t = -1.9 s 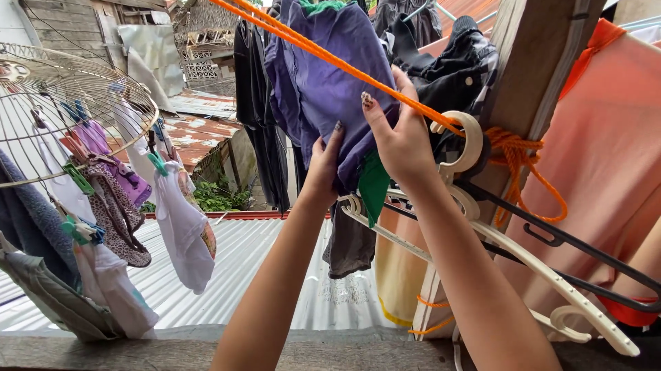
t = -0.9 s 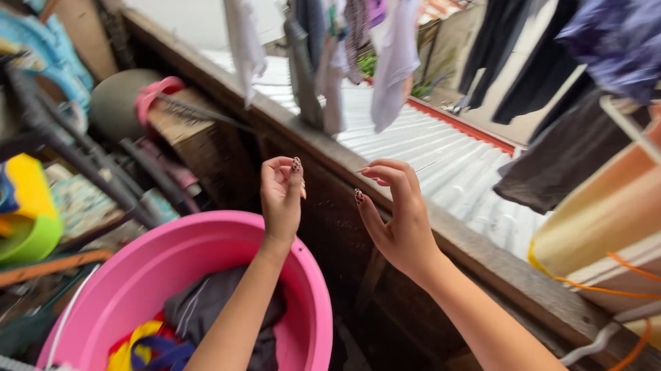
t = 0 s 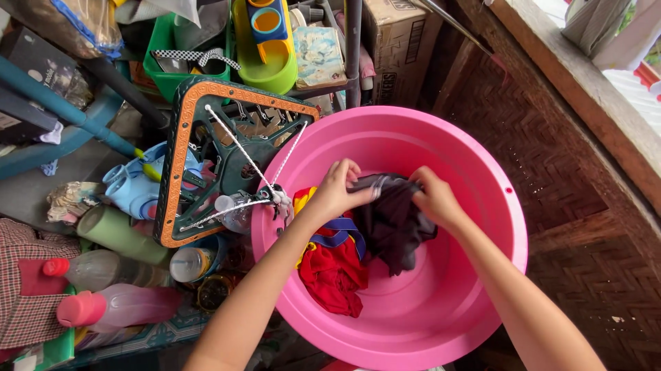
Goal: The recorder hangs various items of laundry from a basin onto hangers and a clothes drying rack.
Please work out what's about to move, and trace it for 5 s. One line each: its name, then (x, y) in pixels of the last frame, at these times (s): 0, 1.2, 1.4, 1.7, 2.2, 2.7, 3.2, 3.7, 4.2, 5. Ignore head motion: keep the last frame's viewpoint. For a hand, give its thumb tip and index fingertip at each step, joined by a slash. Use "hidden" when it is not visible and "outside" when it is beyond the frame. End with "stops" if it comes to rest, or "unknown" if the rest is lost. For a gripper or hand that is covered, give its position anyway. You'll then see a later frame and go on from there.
dark gray garment: (395, 218) (414, 193) (391, 191) (379, 228) (380, 202) (350, 220) (415, 210) (587, 310) (448, 253) outside
left hand: (372, 189)/(356, 176) (333, 162)/(349, 133) (314, 131)/(319, 118) (417, 165)/(417, 149) (290, 150)/(297, 101) (312, 187)/(323, 125) (294, 128)/(302, 120) (469, 141)/(475, 121) (485, 206)/(476, 182) outside
right hand: (416, 194)/(413, 180) (429, 237)/(437, 174) (465, 244)/(474, 179) (365, 249)/(371, 189) (467, 207)/(466, 176) (424, 212)/(424, 198) (591, 216)/(587, 192) outside (564, 330)/(566, 308) outside

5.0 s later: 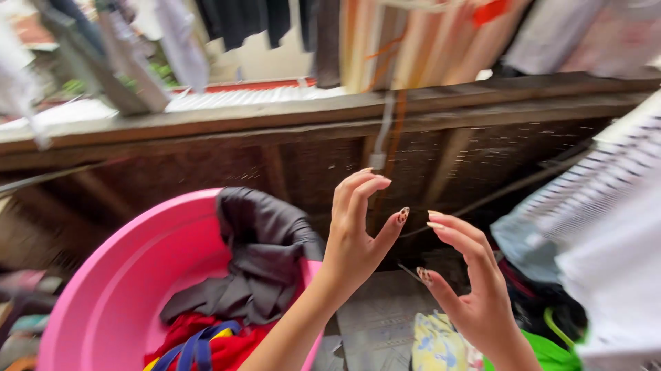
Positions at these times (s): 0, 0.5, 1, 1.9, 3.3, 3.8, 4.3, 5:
light blue wire hanger: hidden hidden hidden hidden hidden hidden outside (407, 280)
left hand: (402, 214)/(384, 183) outside unknown
right hand: (422, 272)/(436, 231) outside unknown

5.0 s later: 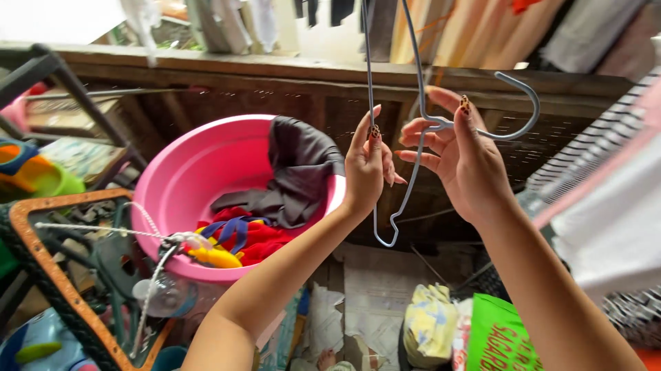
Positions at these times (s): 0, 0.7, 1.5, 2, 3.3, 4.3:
dark gray garment: (294, 175) (296, 181) (286, 126) (286, 148) (272, 119) (253, 133)
light blue wire hanger: (403, 118) (321, 89) (304, 81) (267, 99) (254, 69) (235, 75)
left hand: (377, 135)/(376, 106) (282, 162)/(256, 165) (260, 111)/(247, 109) (231, 134)/(223, 135) (201, 96)/(222, 64) (174, 93)/(198, 58)
right hand: (463, 108)/(424, 96) (328, 81)/(328, 84) (277, 90)/(278, 90) (287, 73)/(288, 51) (282, 47)/(284, 47) (293, 82)/(294, 80)

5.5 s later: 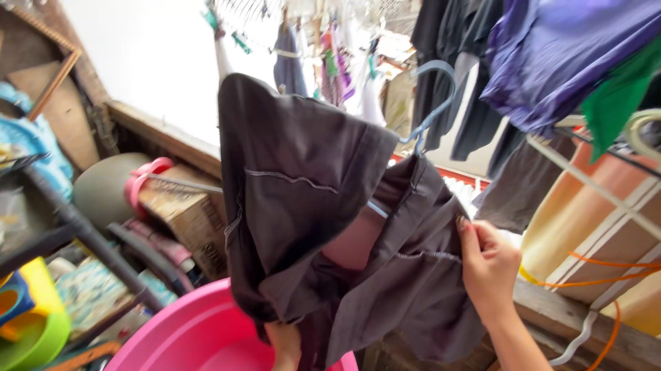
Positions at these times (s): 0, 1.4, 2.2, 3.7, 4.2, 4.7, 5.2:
dark gray garment: (341, 232) (481, 26) (461, 69) (462, 131) stops
red, yellow and blue garment: outside outside outside outside outside outside (238, 332)
left hand: (293, 305)/(285, 290) (455, 60)/(462, 52) (447, 115)/(453, 110) (376, 218)/(364, 206) (243, 340)/(232, 333) outside (210, 332)/(199, 332)
right hand: (464, 222)/(463, 229) outside outside (429, 171)/(444, 155) (293, 304)/(289, 290) outside (291, 260)/(283, 251)

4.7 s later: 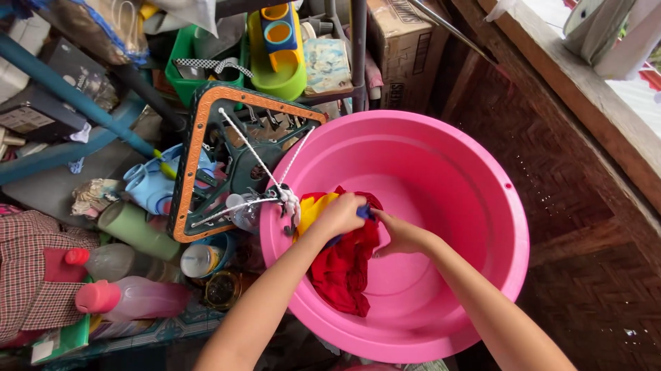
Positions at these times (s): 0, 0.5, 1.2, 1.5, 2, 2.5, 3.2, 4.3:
red, yellow and blue garment: (333, 214) (481, 169) (414, 282) (414, 282) (414, 282) (414, 282) (414, 282) hidden
dark red garment: (341, 273) (341, 273) (371, 203) (349, 183) (427, 191) (431, 201) (467, 228) hidden
left hand: (362, 219)/(360, 210) (385, 159)/(372, 154) (379, 178)/(380, 146) (303, 154)/(300, 128) (408, 208)/(409, 187) (402, 198)/(385, 165) (511, 180)/(503, 113) outside
right hand: (374, 257)/(369, 209) (517, 140)/(512, 126) (378, 220)/(383, 165) (444, 170)/(445, 154) (501, 175)/(491, 164) (498, 204)/(453, 177) (570, 125)/(613, 78) outside

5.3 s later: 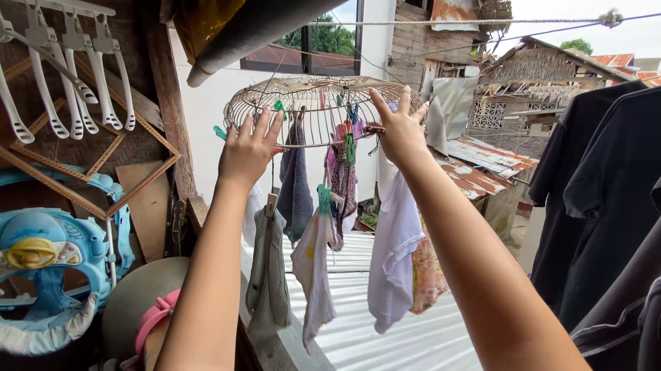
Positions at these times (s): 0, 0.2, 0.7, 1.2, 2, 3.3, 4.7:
round wire drying rack with clipped clothes: (325, 111) (310, 123) (300, 107) (313, 114) (305, 92) hidden hidden
left hand: (283, 148)/(279, 112) (277, 167)/(276, 131) (324, 180)/(319, 148) (317, 167)/(319, 141) (294, 121)/(298, 103) outside/(355, 350) outside
right hand: (376, 122)/(369, 88) (379, 151)/(366, 115) (350, 186)/(362, 146) (350, 182)/(369, 146) (369, 129)/(393, 80) outside/(382, 361) outside

